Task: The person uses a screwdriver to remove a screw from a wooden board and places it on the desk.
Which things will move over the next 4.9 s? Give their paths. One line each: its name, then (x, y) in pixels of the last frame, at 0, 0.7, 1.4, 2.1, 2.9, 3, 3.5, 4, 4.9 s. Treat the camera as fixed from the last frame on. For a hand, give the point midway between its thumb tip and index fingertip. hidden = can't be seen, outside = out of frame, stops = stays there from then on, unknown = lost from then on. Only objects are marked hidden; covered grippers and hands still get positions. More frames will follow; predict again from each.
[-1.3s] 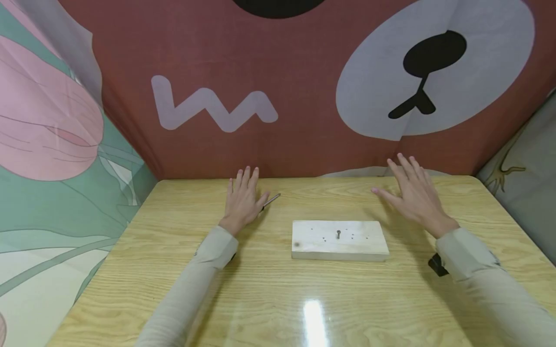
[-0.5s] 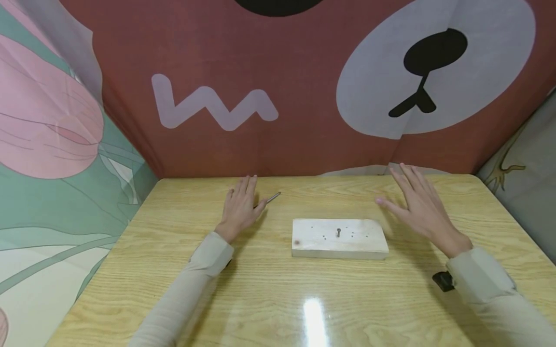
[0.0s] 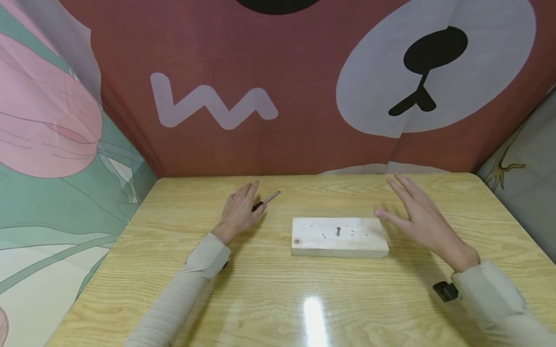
black-handled screwdriver: (261, 204) (261, 204) (261, 205) (260, 206) (263, 199) (264, 199) (273, 196) (285, 197) (303, 197)
left hand: (264, 194) (265, 202) (262, 210) (260, 210) (264, 201) (264, 201) (274, 198) (283, 198) (302, 189)
right hand: (386, 195) (377, 214) (371, 229) (371, 234) stops

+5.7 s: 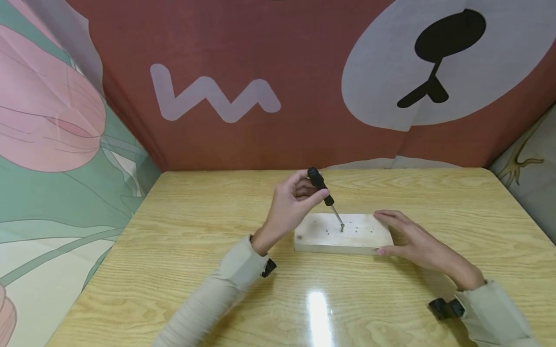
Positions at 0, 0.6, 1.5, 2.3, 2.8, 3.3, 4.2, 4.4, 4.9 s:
black-handled screwdriver: (326, 196) (330, 196) (335, 197) stops
left hand: (328, 187) (334, 188) (341, 188) (349, 187) (348, 187) (348, 188) (346, 186) stops

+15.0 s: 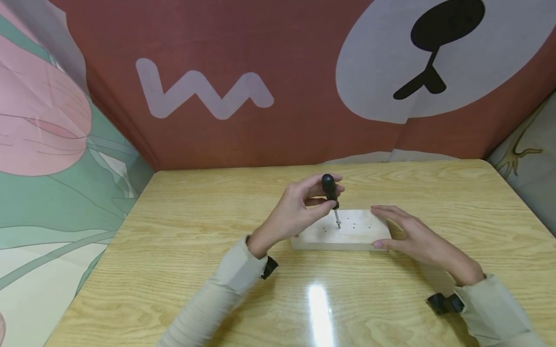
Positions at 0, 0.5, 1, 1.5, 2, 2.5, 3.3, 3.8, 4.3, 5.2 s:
black-handled screwdriver: (333, 200) (334, 199) (335, 197) (329, 193) (326, 189) (323, 194) (298, 189) (287, 189) (283, 191) (278, 195)
left hand: (344, 193) (342, 197) (342, 196) (337, 189) (329, 191) (323, 195) (297, 195) (287, 193) (283, 195) (279, 198)
right hand: (374, 227) (375, 226) (375, 227) (375, 227) (375, 227) (375, 227) (374, 227) (374, 227) (374, 226) (342, 226)

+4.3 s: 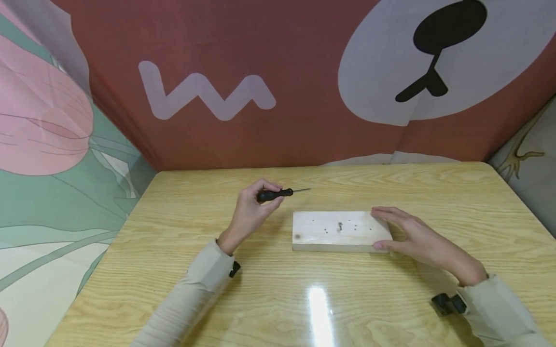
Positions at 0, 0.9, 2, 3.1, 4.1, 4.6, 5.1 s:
black-handled screwdriver: (284, 193) (279, 196) (276, 199) (273, 198) (270, 199) (271, 200) (275, 205)
small metal screw: (340, 226) (340, 226) (341, 222) (390, 200) (405, 202) (406, 204) (402, 210)
left hand: (284, 196) (281, 199) (278, 202) (275, 201) (271, 201) (271, 202) (273, 208)
right hand: (375, 228) (343, 228) (345, 220) (392, 204) (408, 204) (410, 207) (408, 212)

